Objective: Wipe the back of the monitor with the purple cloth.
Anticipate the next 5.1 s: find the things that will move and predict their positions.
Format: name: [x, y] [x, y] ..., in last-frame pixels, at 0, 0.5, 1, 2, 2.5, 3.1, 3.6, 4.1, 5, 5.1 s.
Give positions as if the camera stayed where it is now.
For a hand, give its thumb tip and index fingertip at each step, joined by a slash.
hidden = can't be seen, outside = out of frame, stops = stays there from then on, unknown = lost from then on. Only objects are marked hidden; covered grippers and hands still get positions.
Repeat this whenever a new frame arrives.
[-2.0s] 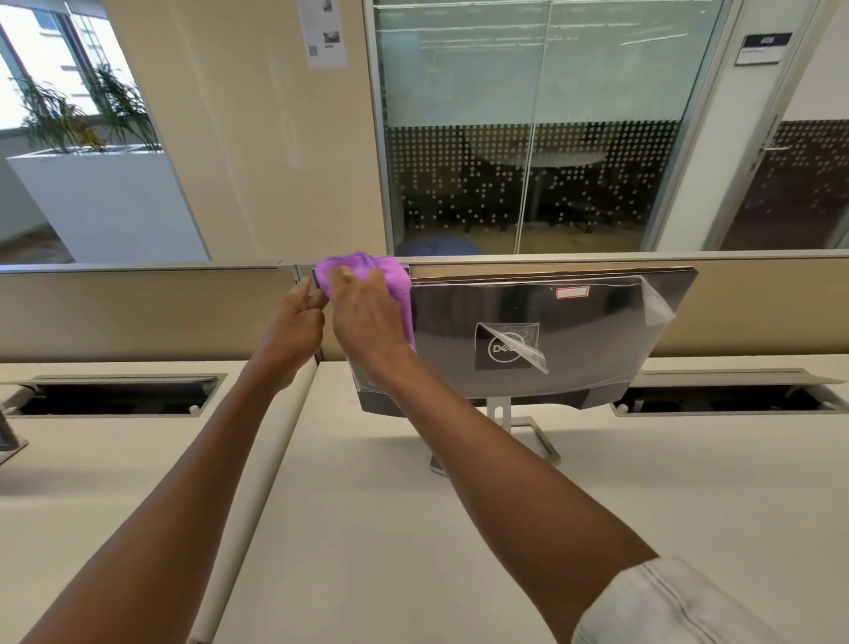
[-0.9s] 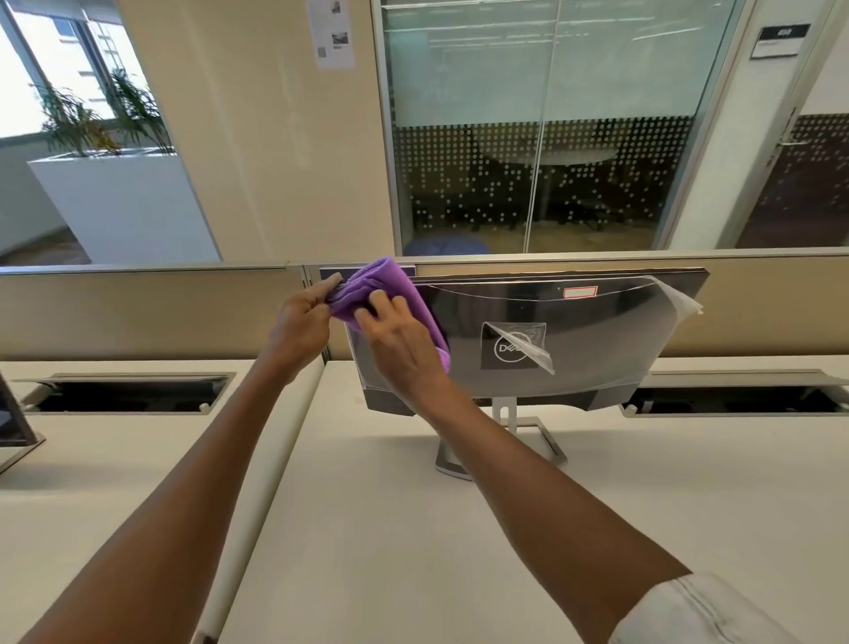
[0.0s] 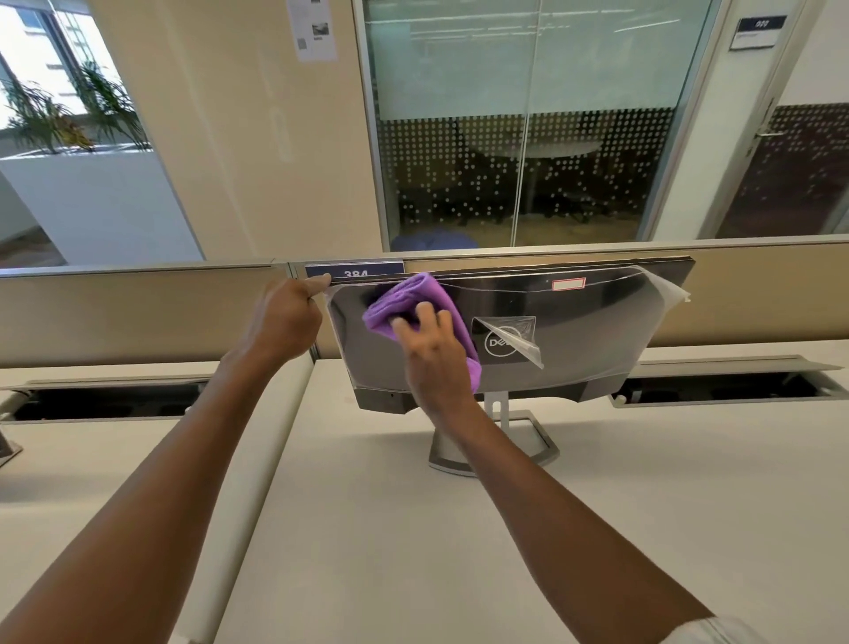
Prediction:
purple cloth: [424, 316] [429, 314] [400, 364] [393, 362] [398, 338] [391, 382] [391, 384] [423, 371] [395, 426] [400, 431]
left hand: [301, 291]/[324, 270] [301, 295]/[324, 270] [295, 302]/[320, 278] [296, 302]/[320, 278] [295, 304]/[319, 278] [296, 304]/[321, 277] [296, 307]/[320, 279] [299, 306]/[320, 276] [332, 338]/[318, 296] [350, 374]/[322, 363]
right hand: [412, 338]/[403, 319] [422, 348]/[418, 319] [378, 381]/[368, 365] [379, 385]/[366, 367] [398, 368]/[381, 346] [369, 402]/[359, 389] [365, 401]/[356, 393] [412, 385]/[402, 378] [393, 407]/[380, 399] [400, 405]/[387, 401]

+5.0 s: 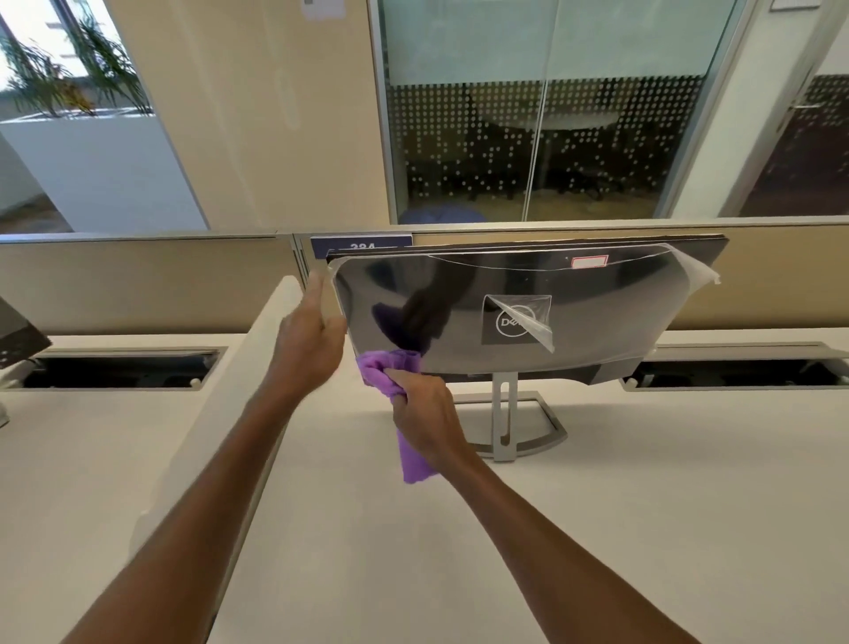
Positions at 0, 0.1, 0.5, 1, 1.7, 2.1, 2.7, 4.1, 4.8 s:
purple cloth: [401, 405] [406, 410] [363, 422] [329, 242] [316, 276] [343, 350] [373, 387] [437, 388] [482, 392]
left hand: [337, 313]/[322, 268] [355, 351]/[326, 338] [359, 402]/[373, 404] [362, 255]/[348, 205] [322, 275]/[325, 278] [348, 355]/[352, 343] [383, 392]/[382, 392] [440, 381]/[423, 374] [474, 393]/[476, 375]
right hand: [399, 386]/[386, 377] [406, 384]/[393, 379] [375, 424]/[369, 431] [472, 269]/[482, 237] [474, 269]/[482, 233] [478, 276]/[483, 235] [479, 277]/[483, 236] [485, 283]/[484, 236] [488, 278]/[482, 234]

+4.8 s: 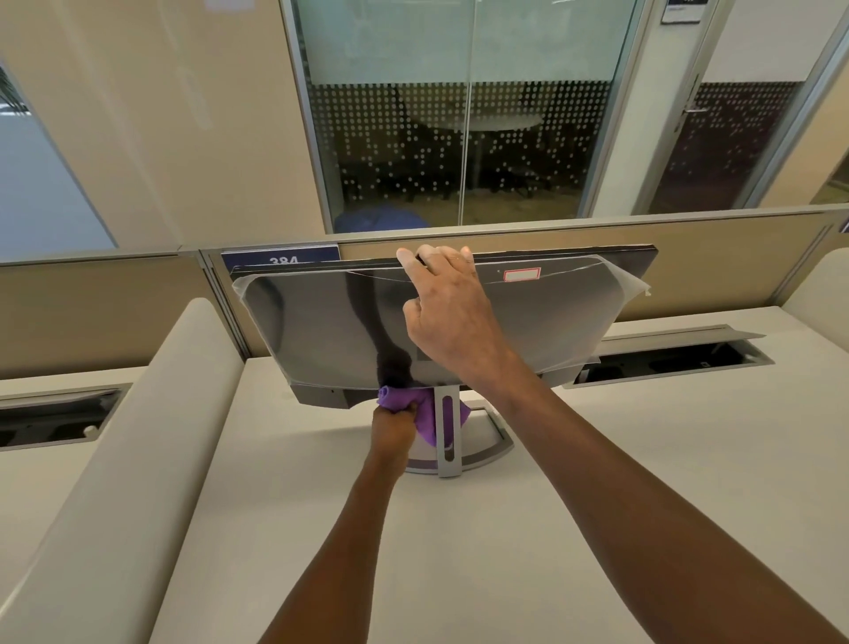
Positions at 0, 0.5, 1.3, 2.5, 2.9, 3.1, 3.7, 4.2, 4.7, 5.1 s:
purple cloth: [422, 410] [323, 424] [305, 412] [395, 425] [398, 465] [401, 458] [478, 469] [462, 460] [455, 444] [448, 444]
left hand: [415, 411]/[415, 393] [311, 417]/[306, 412] [309, 415]/[306, 398] [398, 448]/[391, 429] [381, 447]/[376, 439] [388, 431]/[394, 428] [449, 290]/[452, 273] [430, 255]/[433, 245] [428, 257]/[436, 248] [428, 256]/[435, 241]
right hand: [413, 295]/[404, 246] [416, 297]/[404, 248] [417, 300]/[405, 247] [423, 300]/[408, 249] [411, 328]/[405, 272] [408, 438]/[401, 389] [496, 451]/[497, 433] [461, 443]/[460, 437] [448, 443]/[448, 426] [447, 436]/[443, 420]

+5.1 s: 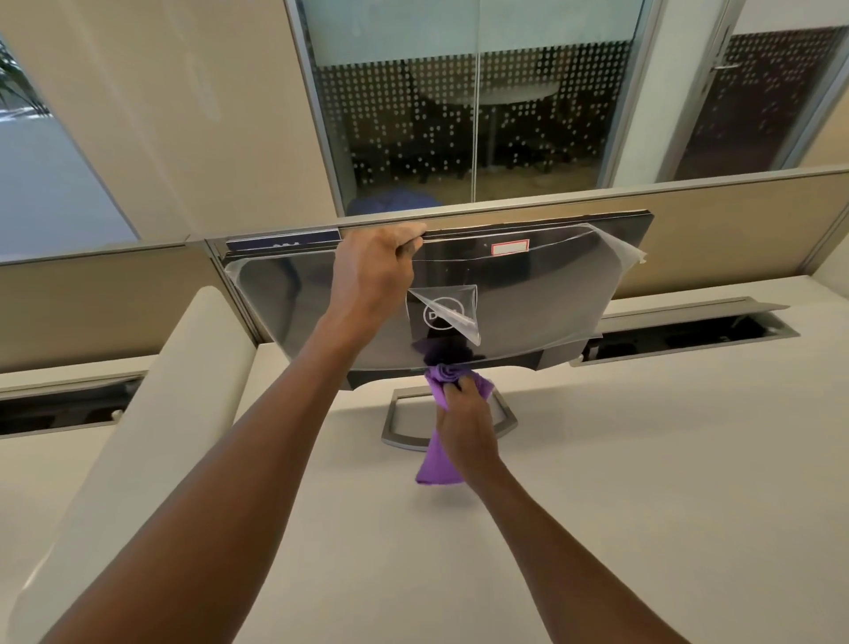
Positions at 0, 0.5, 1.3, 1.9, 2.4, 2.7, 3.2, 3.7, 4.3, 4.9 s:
purple cloth: [448, 422] [444, 404] [507, 405] [531, 440] [472, 494] [403, 436] [428, 447] [436, 503] [472, 485] [600, 558]
left hand: [414, 235]/[422, 219] [414, 233]/[421, 219] [416, 233]/[420, 221] [414, 231]/[425, 226] [414, 234]/[424, 235] [411, 232]/[422, 226] [413, 231]/[420, 223] [422, 242]/[422, 218] [453, 456]/[449, 467] [597, 562]/[544, 495]
right hand: [447, 415]/[443, 399] [429, 408]/[423, 394] [504, 417]/[495, 409] [519, 438]/[516, 437] [467, 445]/[460, 441] [400, 426]/[395, 404] [422, 485]/[409, 443] [434, 465]/[427, 464] [472, 462]/[476, 437] [624, 613]/[599, 541]

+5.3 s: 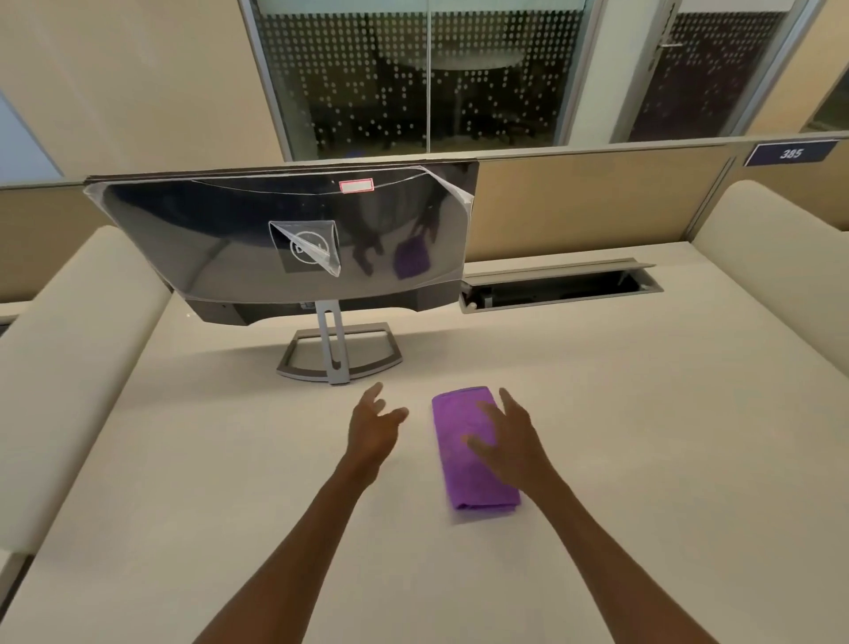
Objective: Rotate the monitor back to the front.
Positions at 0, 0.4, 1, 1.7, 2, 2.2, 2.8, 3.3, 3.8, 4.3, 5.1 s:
black Dell monitor: [302, 246] [302, 246] [302, 246] [304, 243] [307, 247] [308, 250] [285, 265] [279, 273] [277, 280] [287, 284] [288, 281]
left hand: [407, 412]/[380, 385] [354, 378]/[347, 359] [225, 180]/[223, 160] [201, 176]/[209, 181] [201, 179]/[209, 195] [209, 185]/[216, 192] [205, 195]/[212, 209] [218, 200]/[237, 204] [245, 211]/[258, 208] [255, 214]/[267, 202] [248, 149]/[303, 148]
right hand: [462, 435]/[478, 405] [438, 468]/[449, 429] [399, 220]/[409, 184] [364, 210]/[385, 170] [354, 197]/[376, 165] [349, 184]/[372, 162] [309, 165]/[347, 155] [316, 161]/[328, 171] [308, 160]/[305, 181] [299, 158]/[291, 175] [246, 225]/[268, 234]

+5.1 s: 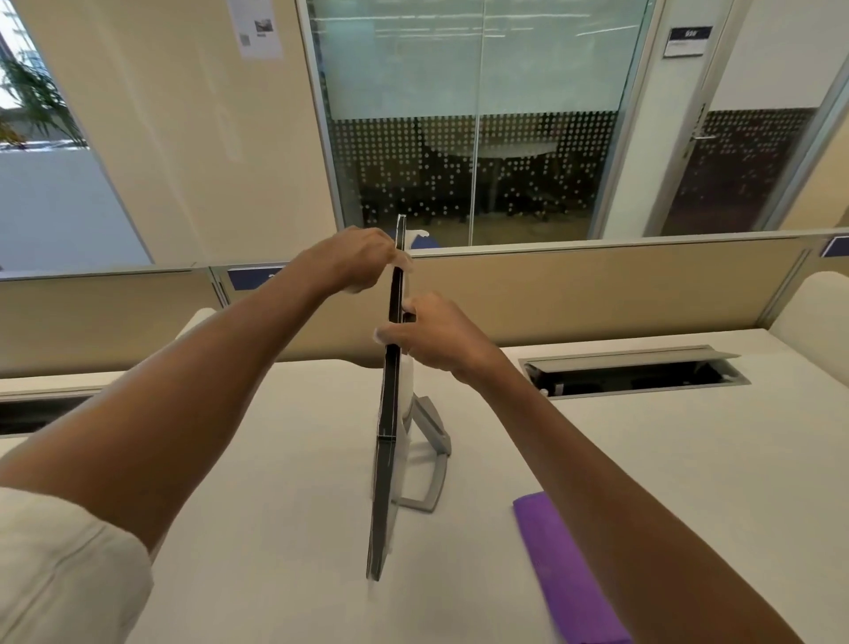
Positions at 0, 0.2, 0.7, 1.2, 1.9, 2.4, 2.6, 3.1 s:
black Dell monitor: [394, 378] [397, 380] [410, 378] [410, 363] [387, 347] stops
left hand: [367, 255]/[412, 252] [362, 260]/[410, 255] [347, 268]/[391, 254] [343, 273]/[367, 256] [329, 281]/[356, 254] [329, 292]/[356, 252] [325, 297]/[356, 249] [323, 306]/[356, 252]
right hand: [378, 333]/[393, 340] [386, 332]/[396, 340] [416, 319]/[424, 324] [449, 294]/[456, 288] [454, 264]/[466, 261] [456, 260]/[467, 257] [457, 261]/[469, 257] [462, 256]/[470, 256]

